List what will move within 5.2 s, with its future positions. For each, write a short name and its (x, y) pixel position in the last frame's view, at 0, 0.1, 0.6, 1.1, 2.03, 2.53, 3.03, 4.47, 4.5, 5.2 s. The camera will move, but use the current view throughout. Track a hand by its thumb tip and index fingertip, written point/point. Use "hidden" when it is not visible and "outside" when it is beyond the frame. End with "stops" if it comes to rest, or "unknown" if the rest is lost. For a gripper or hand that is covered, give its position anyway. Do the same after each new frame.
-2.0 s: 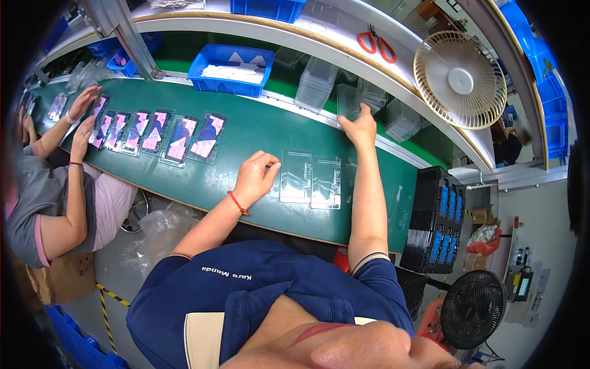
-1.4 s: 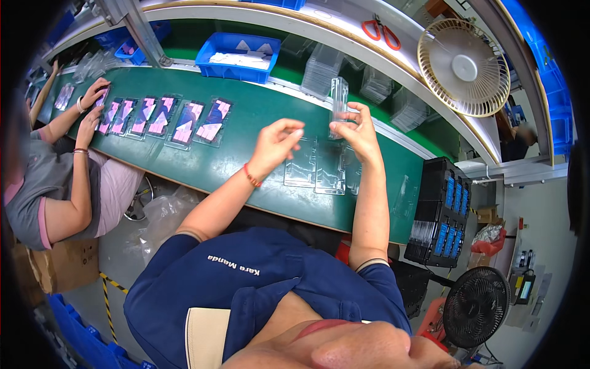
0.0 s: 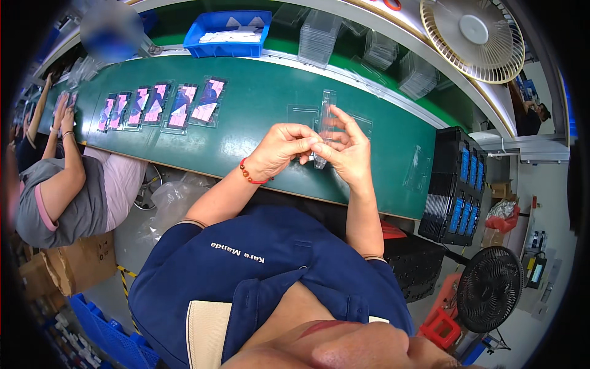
clear plastic tray: (324, 129) (324, 131) (259, 120) stops
clear plastic tray: (325, 127) (327, 130) (394, 138) (406, 153) stops
clear plastic tray: (360, 131) (360, 131) (360, 131) (374, 144) (350, 137) stops
left hand: (313, 138)/(317, 143) (311, 141)/(314, 144) (239, 125)/(238, 127) (318, 162)/(317, 132) (288, 161)/(279, 126) (290, 153)/(283, 135) (295, 149)/(288, 138) (267, 165)/(267, 154) stops
right hand: (311, 145)/(331, 108) (311, 145)/(333, 109) (363, 143)/(395, 131) (370, 156)/(398, 148) (472, 212)/(477, 217) (474, 210)/(480, 211) (466, 204)/(471, 205) (481, 172)/(486, 182) (480, 166)/(485, 177) (472, 155)/(483, 167)

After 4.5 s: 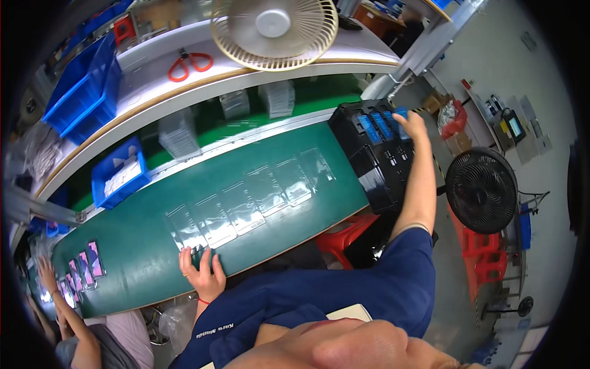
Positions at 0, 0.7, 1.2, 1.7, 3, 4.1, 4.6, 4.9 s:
blue phone screen: hidden hidden hidden hidden (186, 249) (209, 220) stops
blue phone screen: hidden hidden hidden hidden (186, 251) (244, 210) stops
blue phone screen: hidden hidden hidden hidden (170, 266) (202, 242) (261, 194) (190, 221)
blue phone screen: hidden hidden hidden hidden (180, 258) (203, 236) (221, 224) (227, 222)
blue phone screen: hidden hidden hidden hidden (177, 261) (199, 240) (216, 229) (225, 223)
left hand: (213, 258)/(207, 251) (210, 259)/(206, 255) (220, 254)/(214, 250) (220, 253)/(216, 250) (199, 260)/(195, 244) (222, 241)/(222, 225) (237, 236)/(232, 214) (250, 229)/(245, 213)
right hand: (393, 115)/(406, 118) (380, 112)/(397, 111) (377, 117)/(395, 107) (361, 115)/(377, 108) (191, 237)/(180, 219) (244, 204)/(244, 179) (274, 181)/(269, 161) (255, 202)/(259, 172)

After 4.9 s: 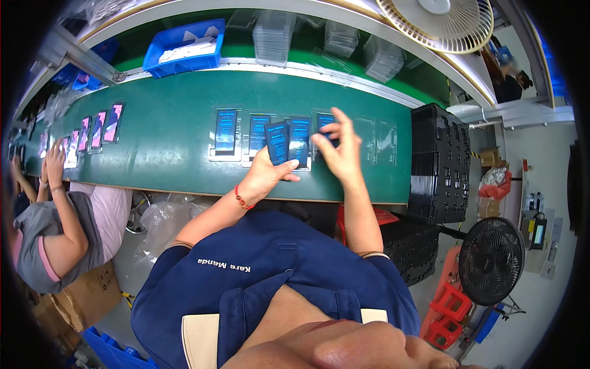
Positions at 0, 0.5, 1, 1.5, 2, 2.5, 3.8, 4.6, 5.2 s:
blue phone screen: (278, 143) (357, 142) (300, 133) stops
blue phone screen: (277, 143) (279, 140) (397, 145) (342, 132) (332, 129) stops
bunch of white paper triangles: hidden hidden hidden hidden hidden (190, 40) (182, 125) (177, 161) (210, 157)
white paper triangle: hidden hidden hidden hidden hidden hidden (170, 104) (153, 137) (162, 129)
left hand: (296, 161)/(297, 144) (294, 155)/(291, 135) (309, 168)/(299, 129) (264, 147)/(242, 114) (186, 51)/(180, 42) (181, 50)/(184, 47) (185, 108)/(185, 110) (172, 141)/(176, 138) (213, 147)/(210, 124)
right hand: (313, 139)/(331, 114) (358, 138)/(377, 120) (395, 140)/(398, 139) (347, 131)/(356, 121) (339, 129)/(348, 119) (338, 127)/(347, 119) (193, 102)/(202, 89) (175, 129)/(175, 126) (222, 128)/(225, 120)

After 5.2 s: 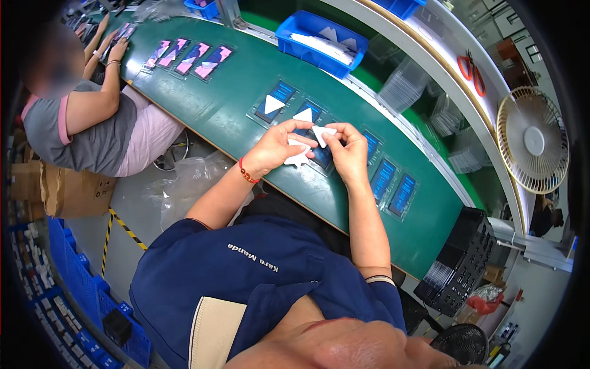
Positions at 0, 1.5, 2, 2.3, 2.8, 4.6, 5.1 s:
bunch of white paper triangles: (297, 154) (345, 172) (334, 137) (316, 39) hidden hidden hidden
white paper triangle: (323, 135) (308, 129) stops
white paper triangle: hidden (388, 183) (368, 166) stops
white paper triangle: hidden hidden (405, 196) hidden hidden hidden (391, 182)
left hand: (307, 148)/(312, 125) (350, 172)/(359, 155) (335, 132)/(343, 118) (316, 35)/(322, 27) (315, 40)/(316, 27) outside (195, 7)/(196, 7)
right hand: (322, 135)/(326, 130) (382, 182)/(386, 182) (395, 190)/(409, 187) (377, 180)/(390, 181) (379, 180)/(390, 176) unknown

